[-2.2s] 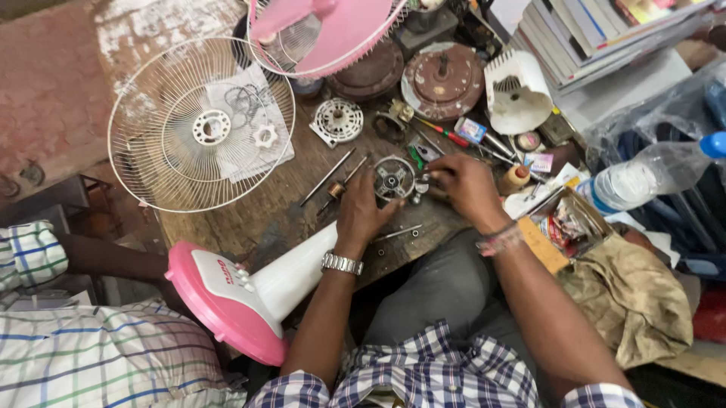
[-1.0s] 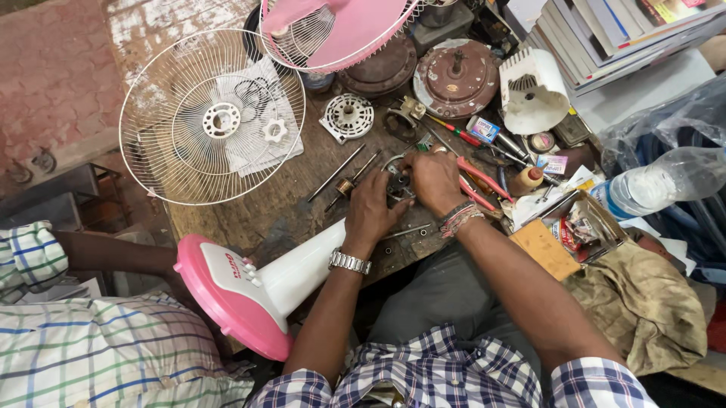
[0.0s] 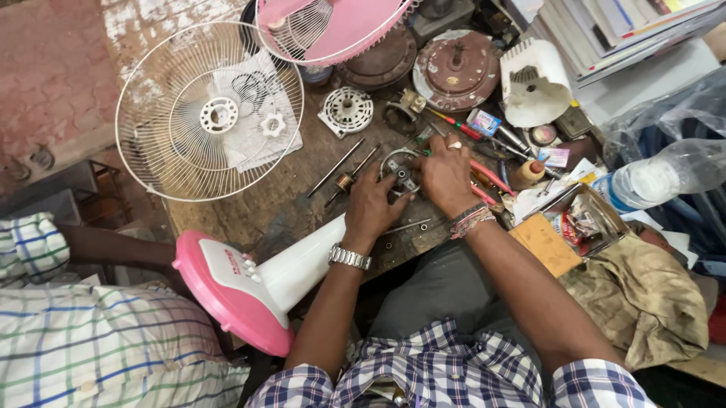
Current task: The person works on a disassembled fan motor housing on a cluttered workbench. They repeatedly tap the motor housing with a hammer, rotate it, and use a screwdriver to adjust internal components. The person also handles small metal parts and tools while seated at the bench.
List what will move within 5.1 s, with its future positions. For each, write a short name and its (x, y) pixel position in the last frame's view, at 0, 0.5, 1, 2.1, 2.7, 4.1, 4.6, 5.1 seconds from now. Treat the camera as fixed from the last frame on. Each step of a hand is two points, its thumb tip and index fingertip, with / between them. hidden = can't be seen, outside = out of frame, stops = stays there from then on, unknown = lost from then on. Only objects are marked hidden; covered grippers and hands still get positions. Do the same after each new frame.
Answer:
right hand: (416, 173)/(409, 166) (418, 175)/(409, 165) (413, 170)/(410, 163) (412, 173)/(410, 164) (411, 172)/(411, 164) (439, 198)/(444, 195) (424, 162)/(425, 152) (415, 176)/(411, 168)

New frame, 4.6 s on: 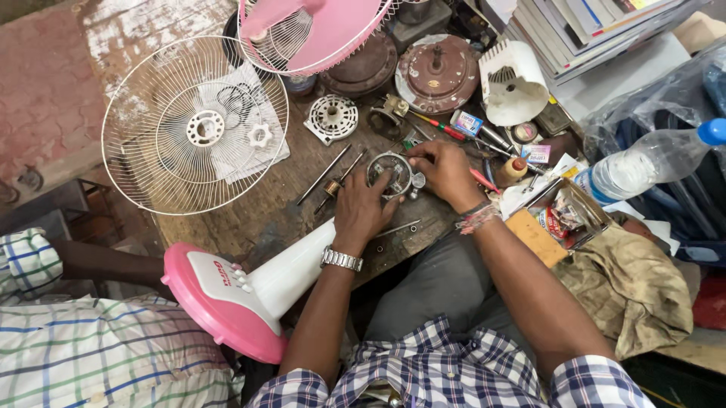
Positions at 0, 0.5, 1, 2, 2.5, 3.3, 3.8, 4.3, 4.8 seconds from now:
red-handled pliers: (473, 175) (473, 175) (473, 175) (473, 175) (473, 175) (473, 175) (473, 175) (448, 159) (444, 172)
right hand: (411, 162)/(412, 152) (403, 176)/(399, 169) (399, 174)/(396, 167) (399, 171)/(403, 166) (400, 172)/(400, 168) (399, 170)/(403, 165) (478, 127)/(475, 118) (460, 169)/(463, 169) (465, 161)/(468, 157)

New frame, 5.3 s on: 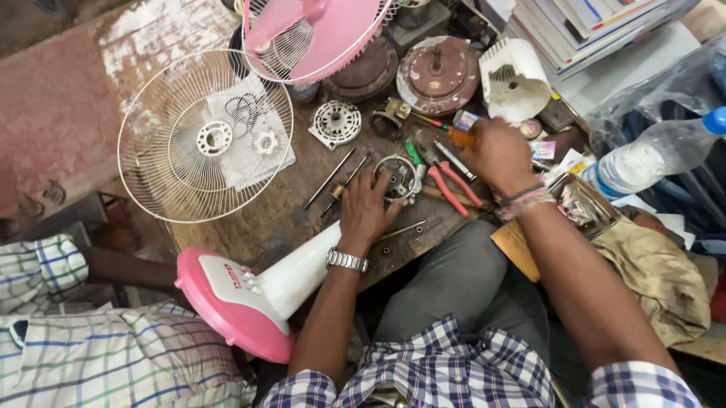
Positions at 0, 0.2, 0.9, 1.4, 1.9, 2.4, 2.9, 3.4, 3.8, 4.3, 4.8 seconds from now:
orange-handled screwdriver: (456, 136) (476, 120) (430, 154) (424, 155) (415, 149) (414, 151) (420, 145) (411, 145) (442, 132) (414, 149) (416, 143)
right hand: (461, 151)/(478, 136) (472, 126)/(491, 96) (429, 164)/(446, 124) (415, 164)/(427, 126) (410, 160)/(408, 117) (409, 164)/(401, 125) (415, 157)/(414, 121) (410, 162)/(398, 124) (430, 133)/(450, 87) (414, 160)/(405, 122) (407, 159)/(403, 116)

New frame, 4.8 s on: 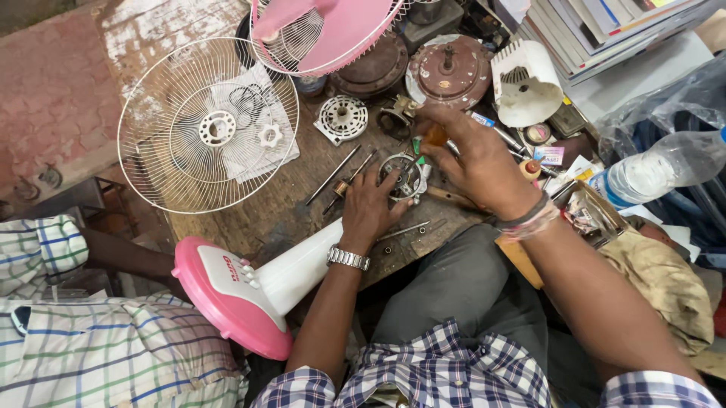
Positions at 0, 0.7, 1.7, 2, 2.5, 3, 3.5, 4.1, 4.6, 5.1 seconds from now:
orange-handled screwdriver: (430, 141) (431, 147) (415, 164) (412, 172) hidden hidden hidden hidden (444, 146) (433, 150)
right hand: (419, 157)/(418, 113) (434, 158)/(427, 114) (413, 175)/(408, 135) (403, 182)/(418, 147) (396, 175)/(420, 158) (397, 175)/(423, 156) (394, 179)/(408, 161) (407, 191)/(387, 158) (448, 156)/(453, 118) (437, 159)/(435, 125)

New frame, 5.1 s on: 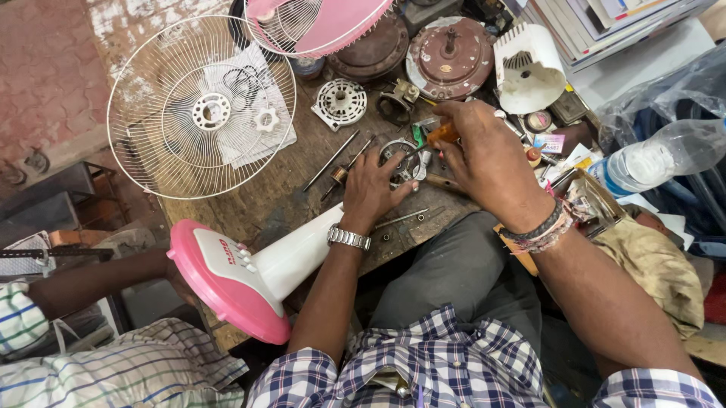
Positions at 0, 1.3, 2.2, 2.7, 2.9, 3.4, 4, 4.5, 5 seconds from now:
orange-handled screwdriver: (437, 136) (418, 148) (432, 145) (430, 144) (430, 141) (463, 131) (456, 133) (467, 136) (467, 146)
right hand: (441, 146)/(440, 110) (410, 157)/(397, 118) (422, 157)/(426, 111) (430, 158)/(419, 117) (424, 153)/(427, 113) (459, 138)/(472, 98) (452, 141)/(460, 105) (466, 141)/(478, 108) (474, 168)/(489, 156)

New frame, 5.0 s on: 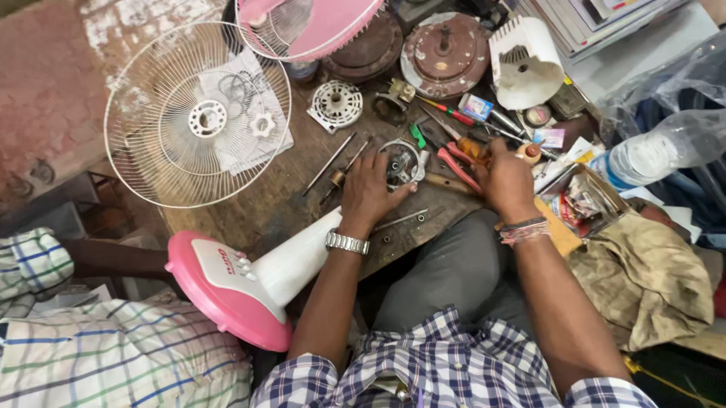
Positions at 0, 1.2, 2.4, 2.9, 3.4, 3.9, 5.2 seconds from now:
orange-handled screwdriver: (465, 145) (471, 167) stops
right hand: (473, 166)/(487, 154) (406, 165)/(408, 159) (406, 164)/(407, 158) (410, 160)/(414, 155) (411, 162)/(415, 157) (420, 162)/(417, 153) (406, 161)/(414, 155)

